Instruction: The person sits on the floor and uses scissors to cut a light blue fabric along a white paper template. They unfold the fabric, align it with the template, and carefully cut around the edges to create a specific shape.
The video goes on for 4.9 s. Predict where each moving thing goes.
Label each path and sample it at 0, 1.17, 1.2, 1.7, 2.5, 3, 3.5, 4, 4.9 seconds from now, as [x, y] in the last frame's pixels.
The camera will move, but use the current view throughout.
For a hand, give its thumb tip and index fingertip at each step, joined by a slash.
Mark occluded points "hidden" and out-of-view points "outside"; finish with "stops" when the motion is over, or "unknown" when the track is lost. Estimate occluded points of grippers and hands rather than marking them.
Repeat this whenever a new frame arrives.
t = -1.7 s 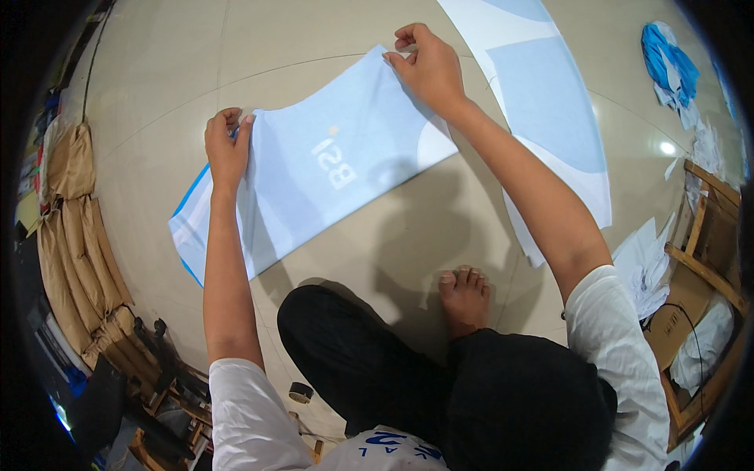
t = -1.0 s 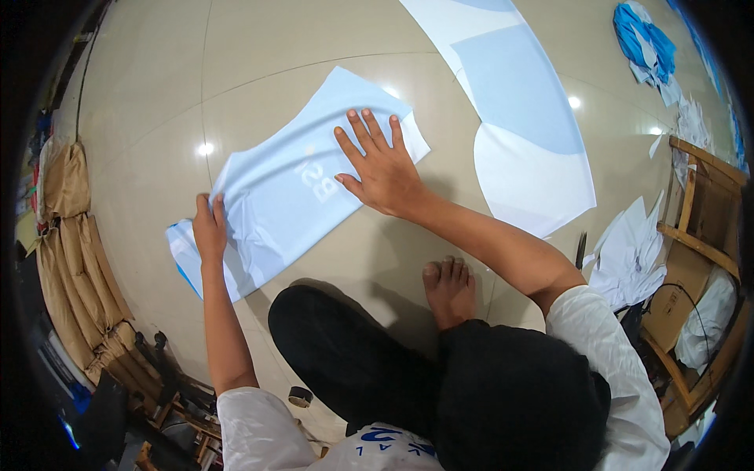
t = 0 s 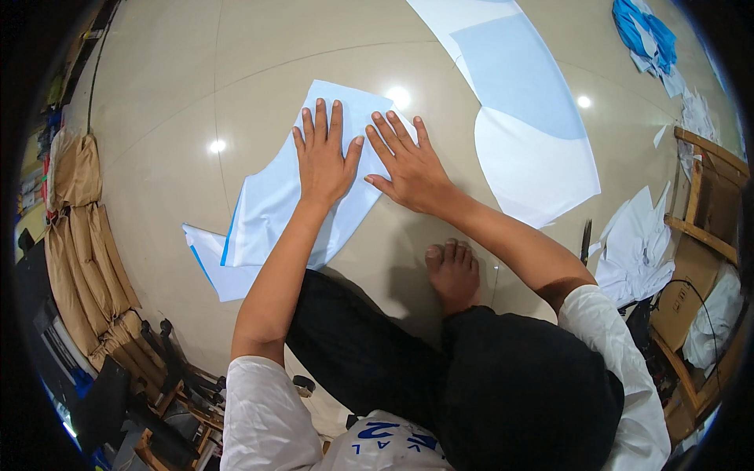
light blue fabric piece with BSI logo: [289, 194] [291, 194] [293, 193] [305, 192] [303, 196] [301, 197] [297, 201] [293, 202] [291, 209]
black tailor scissors: [586, 243] [586, 243] [586, 243] [581, 242] [579, 261] [499, 236] [436, 223] [426, 218] [416, 212]
left hand: [359, 138]/[336, 104] [366, 144]/[342, 106] [368, 146]/[344, 107] [390, 150]/[371, 115] [401, 154]/[376, 116] [371, 135]/[343, 107] [352, 130]/[322, 106] stops

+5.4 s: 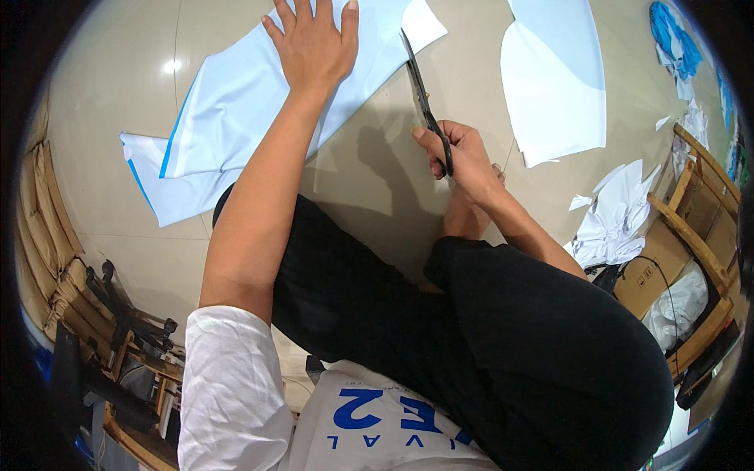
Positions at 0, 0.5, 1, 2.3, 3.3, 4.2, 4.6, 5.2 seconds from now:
black tailor scissors: [424, 104] [421, 102] [424, 103] [418, 98] [410, 97] [402, 88] [395, 85] [392, 73]
right hand: [417, 132]/[429, 151] [413, 130]/[427, 150] [415, 131]/[428, 151] [410, 129]/[420, 144] [399, 131]/[407, 147] [385, 117]/[393, 134] [373, 116]/[378, 132] [365, 104]/[369, 122]

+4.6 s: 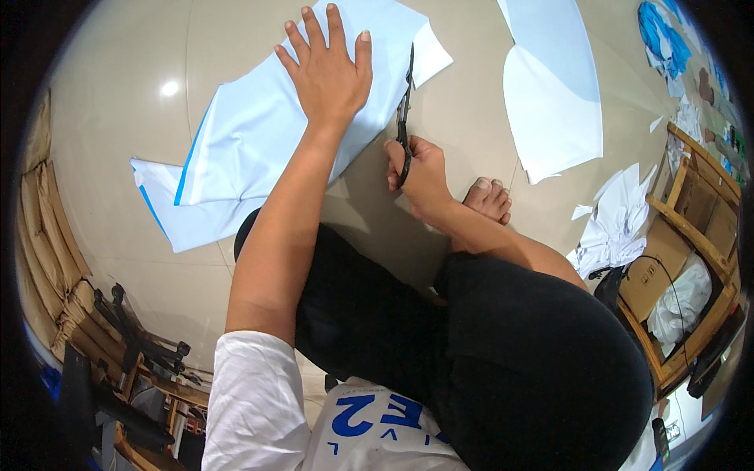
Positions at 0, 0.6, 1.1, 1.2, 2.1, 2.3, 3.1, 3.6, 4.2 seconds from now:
black tailor scissors: [404, 112] [400, 97] [395, 95] [395, 96] [393, 86] [391, 85] [391, 77] [391, 71] [389, 65]
right hand: [385, 143]/[390, 158] [377, 132]/[381, 148] [373, 131]/[375, 144] [372, 131]/[373, 144] [371, 117]/[372, 133] [370, 116]/[370, 131] [366, 109]/[368, 127] [364, 102]/[366, 120] [364, 92]/[365, 111]

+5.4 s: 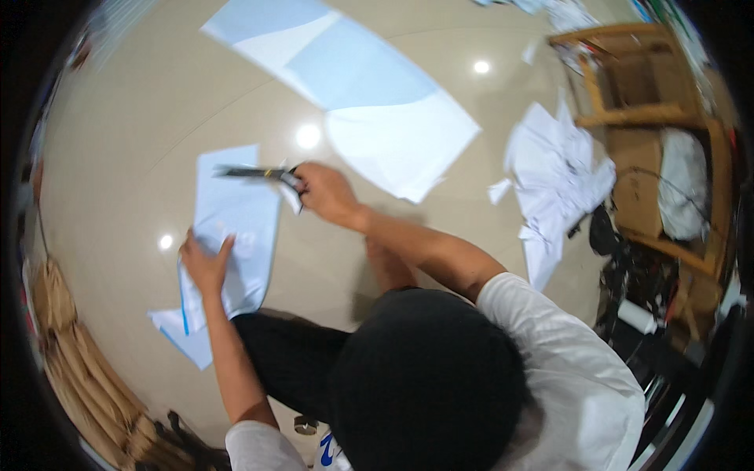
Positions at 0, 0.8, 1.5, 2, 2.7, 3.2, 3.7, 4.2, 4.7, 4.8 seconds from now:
light blue fabric piece with BSI logo: [236, 233] [121, 265] [157, 298] [331, 208] outside outside stops
long light blue and white fabric panel: [353, 82] [353, 82] [353, 82] [353, 82] [353, 82] [336, 74] [320, 86] [212, 155] [200, 161] [204, 159]
black tailor scissors: [265, 174] [569, 235] [522, 250] [535, 265] stops
left hand: [231, 238]/[191, 228] [56, 290]/[61, 267] unknown
right hand: [308, 190]/[304, 179] [549, 242]/[550, 251] [504, 270]/[514, 271] [430, 274]/[418, 172] outside [457, 115]/[463, 109] [422, 171]/[423, 162] [347, 118]/[357, 102] [308, 107]/[325, 91] [310, 108]/[325, 97]

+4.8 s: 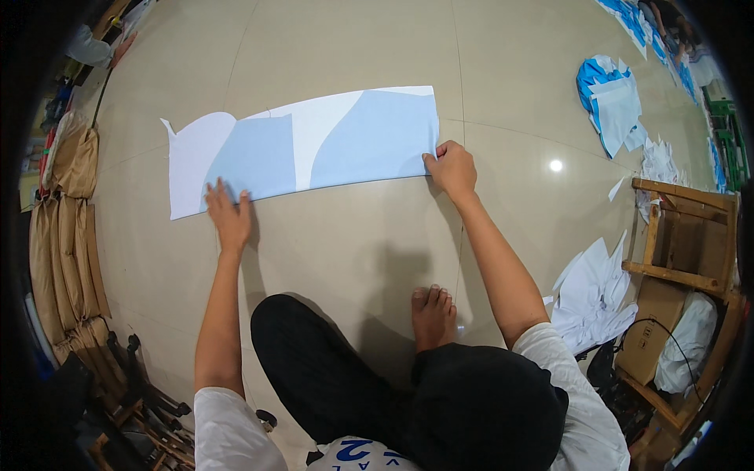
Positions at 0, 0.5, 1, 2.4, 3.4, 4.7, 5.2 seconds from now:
long light blue and white fabric panel: [304, 147] [332, 149] [416, 183] [443, 200] [432, 216] [443, 200] [456, 193]
left hand: [243, 194]/[217, 180] [354, 191]/[334, 157] [401, 203]/[388, 166] [452, 208]/[442, 171] [431, 215]/[424, 178] [480, 253]/[482, 210] [482, 252]/[485, 209]
right hand: [424, 158]/[439, 155] [465, 177]/[475, 172] [541, 218]/[550, 216] unknown

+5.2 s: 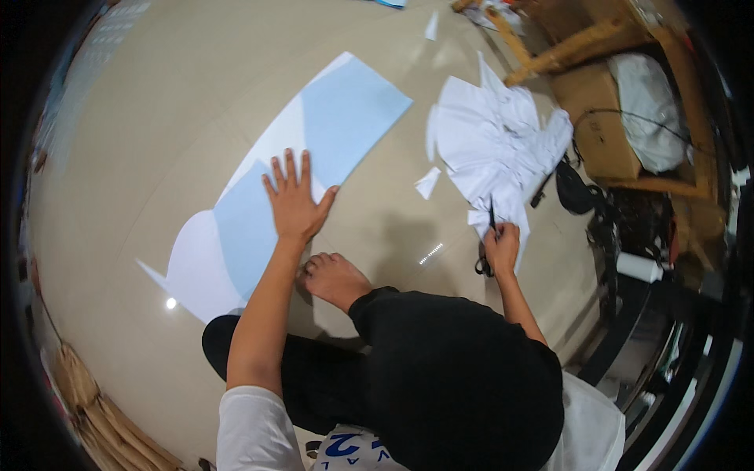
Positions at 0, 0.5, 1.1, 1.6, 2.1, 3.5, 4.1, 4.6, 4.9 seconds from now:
long light blue and white fabric panel: [277, 159] [269, 192] [251, 216] [271, 199] stops
black tailor scissors: [490, 238] [493, 241] [487, 243] [382, 246] [352, 226] [350, 219] [352, 220] [347, 217] [344, 211]
left hand: [334, 184]/[305, 150] [328, 177]/[302, 148] [291, 178]/[261, 157] stops
right hand: [493, 231]/[499, 227] [487, 262]/[499, 254] [317, 283]/[308, 277] [398, 265]/[412, 272] [376, 240]/[391, 249] [372, 235]/[384, 244] [369, 242]/[381, 249] [365, 238]/[376, 247] [357, 233]/[369, 242]

